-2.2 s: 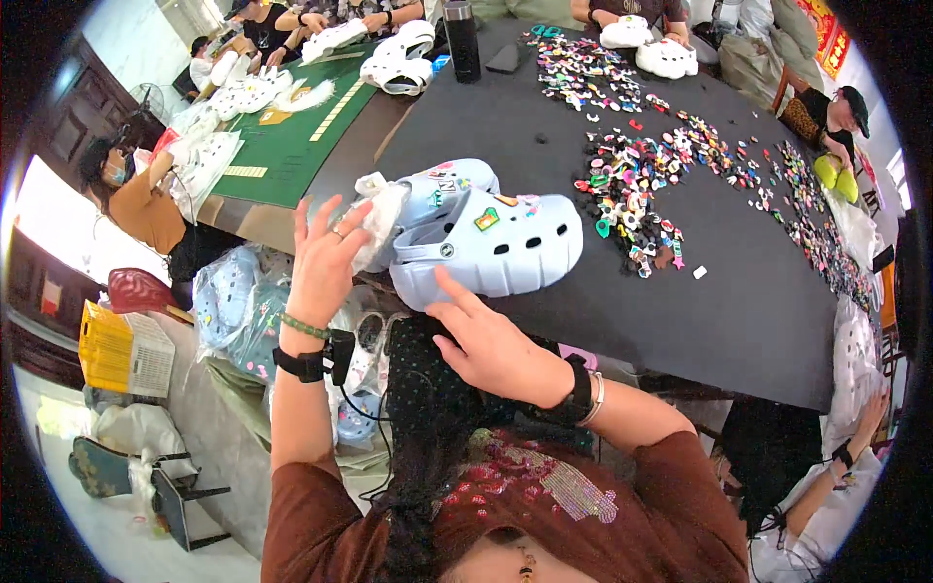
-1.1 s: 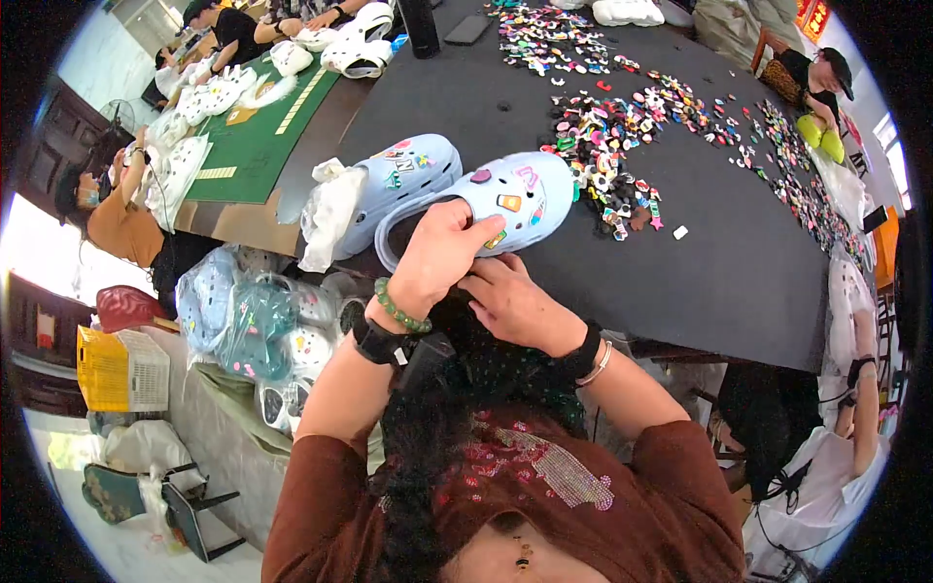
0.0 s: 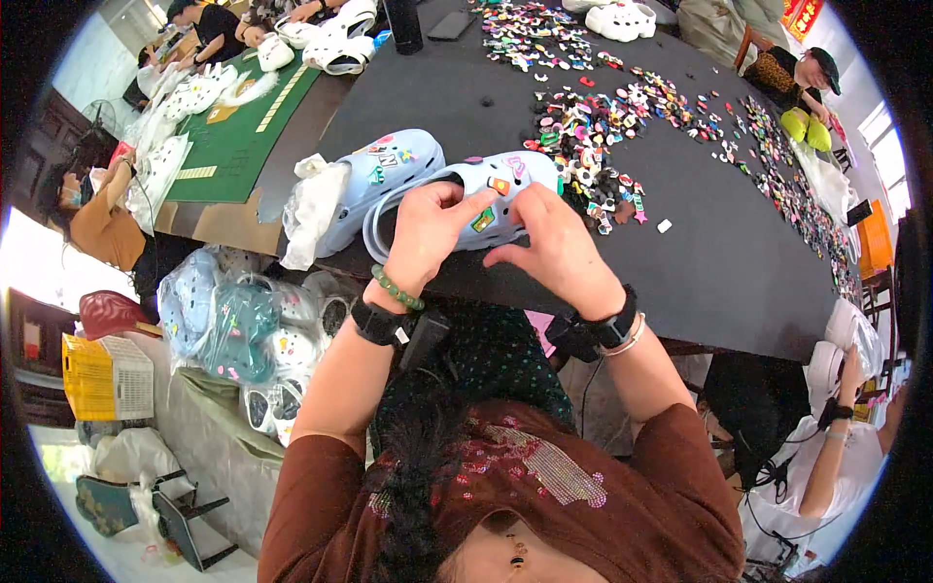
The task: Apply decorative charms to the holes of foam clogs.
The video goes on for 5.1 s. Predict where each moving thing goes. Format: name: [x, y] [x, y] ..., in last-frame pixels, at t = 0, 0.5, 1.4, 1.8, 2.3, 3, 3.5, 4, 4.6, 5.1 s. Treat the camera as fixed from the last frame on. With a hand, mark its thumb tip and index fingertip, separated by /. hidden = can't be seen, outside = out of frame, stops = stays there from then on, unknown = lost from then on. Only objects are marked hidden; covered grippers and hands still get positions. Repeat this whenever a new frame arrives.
light blue foam clog: [471, 201] [466, 199] [471, 204] [470, 209] [458, 226] [463, 214] [449, 212] [439, 214] [422, 173] [398, 161]
light blue foam clog with paper stuffing: [370, 182] [370, 182] [370, 182] [370, 182] [370, 182] [370, 182] [370, 182] [373, 170] [307, 162] [430, 236]
green and yellow charm: [483, 220] [486, 220] [575, 185] hidden hidden hidden hidden hidden hidden hidden
purple charm: [472, 160] [470, 158] [472, 166] [477, 177] [482, 198] hidden hidden hidden hidden hidden
teal lettering charm: [375, 173] [375, 173] [375, 173] [375, 173] [375, 173] [375, 173] [375, 173] [350, 190] [310, 218] [452, 250]
grey and red charm: hidden hidden hidden hidden hidden hidden hidden hidden [293, 172] [452, 216]
purple and yellow-green charm: [407, 156] [407, 156] [407, 156] [407, 156] [407, 156] [407, 156] [407, 156] [411, 152] [359, 170] [488, 228]
left hand: [488, 199]/[479, 208] [479, 193]/[484, 180] [457, 166]/[481, 180] [463, 180]/[470, 197] [475, 215]/[487, 217] [463, 188]/[479, 209] [447, 194]/[433, 194] [381, 157]/[353, 181] [286, 191]/[272, 233] [441, 233]/[420, 254]
right hand: [494, 257]/[519, 217] [475, 233]/[493, 198] [562, 183]/[571, 187] [588, 181]/[603, 156] [484, 222]/[482, 196] [582, 126]/[581, 130] [534, 223]/[536, 144] [507, 250]/[491, 161] [463, 204]/[465, 130] [506, 214]/[534, 180]

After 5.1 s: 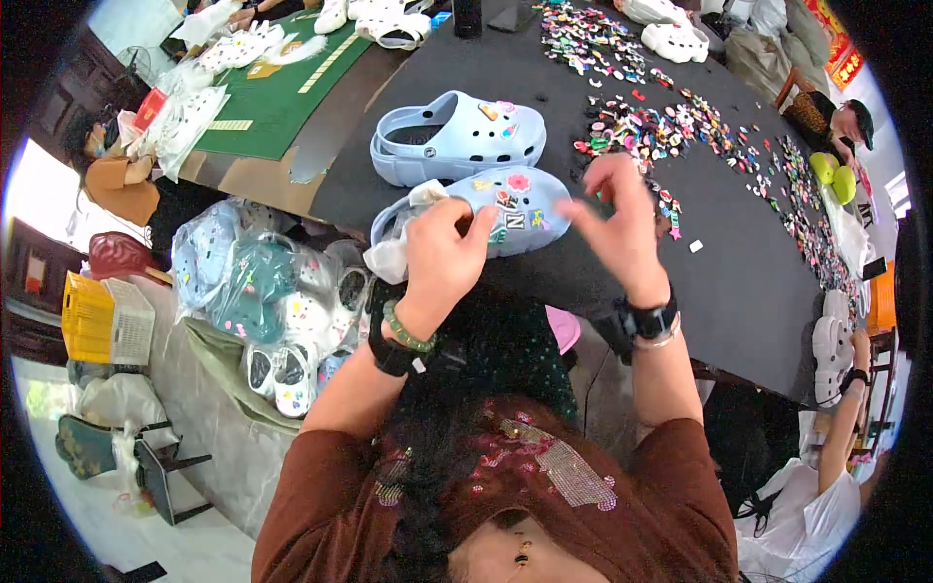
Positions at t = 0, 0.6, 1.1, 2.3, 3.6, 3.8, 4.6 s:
teal lettering charm: [499, 233] [501, 219] [503, 212] [606, 167] hidden hidden hidden
grey and red charm: [506, 200] [510, 192] [513, 186] [513, 192] [497, 221] [503, 216] [581, 146]
purple and yellow-green charm: [536, 219] hidden hidden [542, 213] [535, 236] stops
left hand: [492, 214]/[467, 232] [494, 191]/[471, 207] [499, 190]/[471, 206] [497, 195]/[474, 219] [486, 233]/[459, 253] stops
right hand: [558, 207]/[590, 179] [501, 232]/[508, 200] [504, 230]/[516, 200] [609, 171]/[622, 178] [506, 226]/[497, 207] [510, 235]/[496, 208] [586, 140]/[587, 137]

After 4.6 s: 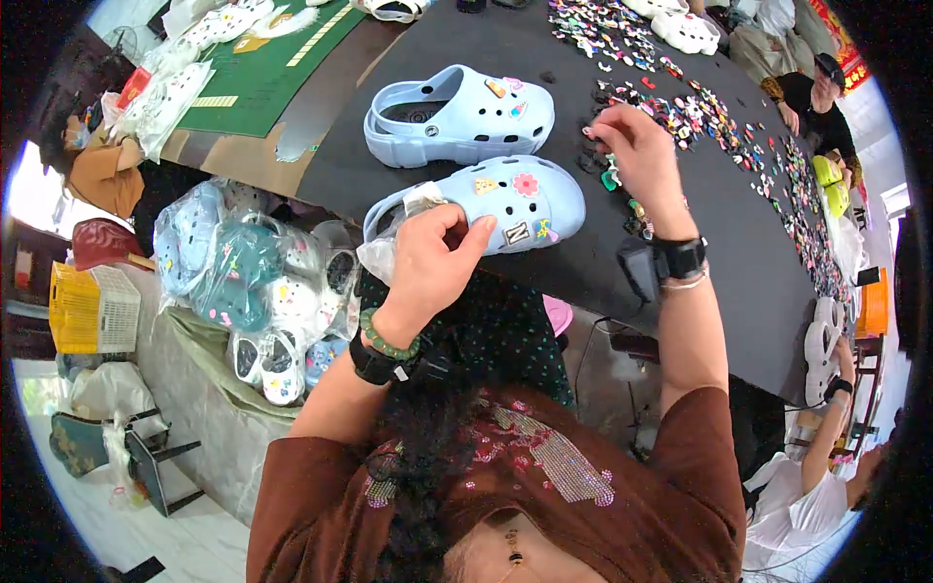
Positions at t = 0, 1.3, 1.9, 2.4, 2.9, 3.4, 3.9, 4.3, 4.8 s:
light blue foam clog: [461, 115] [461, 115] [461, 115] [461, 115] [461, 115] [456, 109] [371, 25] [363, 6] [335, 18]
light blue foam clog with paper stuffing: [484, 208] [480, 205] [484, 204] [483, 204] [486, 202] [472, 190] [413, 60] [368, 23] [347, 36]
purple and yellow-green charm: [545, 230] [550, 214] [567, 152] hidden hidden hidden hidden hidden hidden
left hand: [489, 223]/[458, 245] [495, 205]/[463, 227] [498, 197]/[469, 217] [496, 218]/[476, 195] [418, 217]/[396, 146] [441, 157]/[417, 135] [357, 36]/[337, 46] [358, 1]/outside [282, 184]/[274, 182]
right hand: [596, 127]/[596, 124] [540, 215]/[556, 208] [570, 147]/[577, 154] [632, 223]/[641, 203] [608, 250]/[609, 241] stops

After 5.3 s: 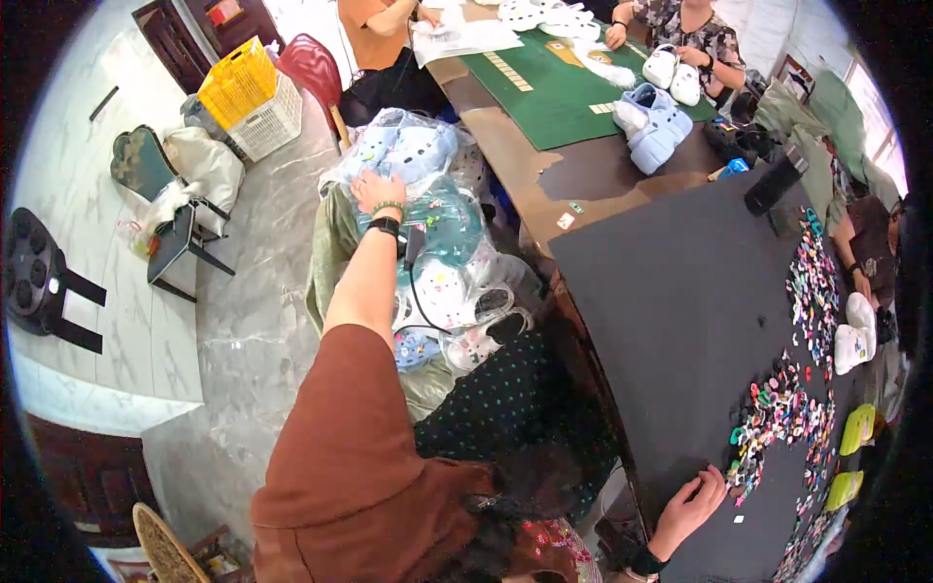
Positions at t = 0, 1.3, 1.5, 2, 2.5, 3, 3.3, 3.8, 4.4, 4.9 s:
bagged pair of light blue clogs: [399, 152] [418, 151] [418, 150] [405, 145] [377, 123] [500, 311] [543, 448] [675, 489] [754, 561] hidden
left hand: [395, 178]/[364, 169] [536, 181]/[546, 160] [520, 179]/[528, 157] [447, 153]/[445, 128] [320, 127]/[321, 119] [387, 258]/[414, 239] [499, 373]/[541, 349] [558, 440]/[581, 401] [646, 526]/[685, 471] [576, 387]/[581, 377]
right hand: [701, 481]/[704, 477] [690, 482]/[695, 478] [689, 481]/[695, 479] [688, 482]/[695, 478] [697, 476]/[705, 469] [558, 476]/[603, 405] [610, 492]/[612, 448] [628, 540]/[641, 494] outside/[710, 554] unknown

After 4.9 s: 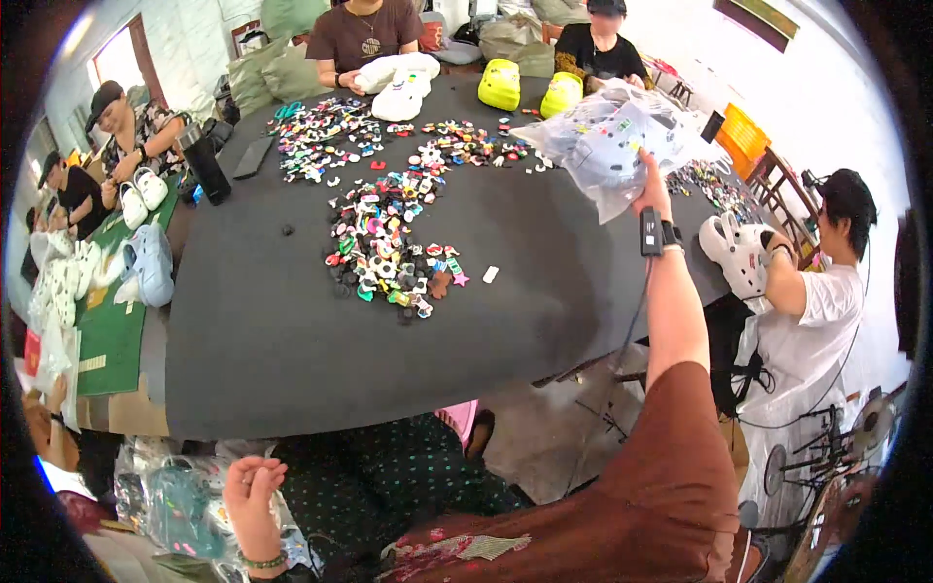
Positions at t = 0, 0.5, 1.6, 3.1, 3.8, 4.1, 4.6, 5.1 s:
bagged pair of light blue clogs: [620, 143] [616, 159] [634, 163] stops
bagged pair of teal clogs: [181, 507] [181, 507] [202, 487] [194, 499] [171, 505] [208, 425] [329, 356] [549, 235]
left hand: [262, 468]/[260, 459] [235, 496]/[238, 494] [205, 536]/[212, 526] [212, 541]/[205, 535] [218, 552]/[187, 560] [237, 518]/[182, 519] [255, 488]/[260, 435] [383, 404]/[337, 347]
right hand: [643, 150]/[633, 144] [622, 174]/[658, 190] [349, 393]/[333, 365] [346, 395]/[342, 364] [327, 459]/[304, 418] [336, 527]/[287, 433] [416, 445]/[423, 364] [621, 239]/[581, 211]

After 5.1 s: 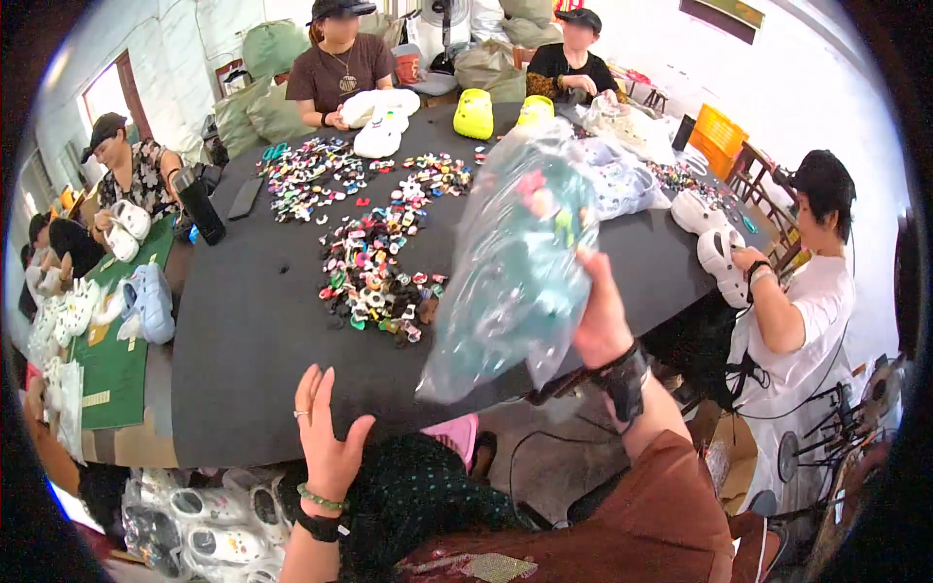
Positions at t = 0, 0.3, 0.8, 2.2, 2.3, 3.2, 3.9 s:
bagged pair of teal clogs: [518, 255] [597, 84] [583, 140] stops
bagged pair of white clogs: [219, 525] [219, 525] [219, 525] [221, 527] [224, 513] [183, 543] [202, 485]
left hand: [376, 424]/[329, 373] [348, 401]/[333, 374] [345, 415]/[333, 391] [224, 546]/[236, 558] [221, 524]/[244, 538] outside/[202, 582] outside/[142, 548]
right hand: [581, 251]/[544, 229] [642, 92]/[632, 86] [604, 172]/[603, 174] [311, 425]/[288, 396] [317, 425]/[294, 395] [308, 433]/[284, 403] [298, 541]/[270, 471]

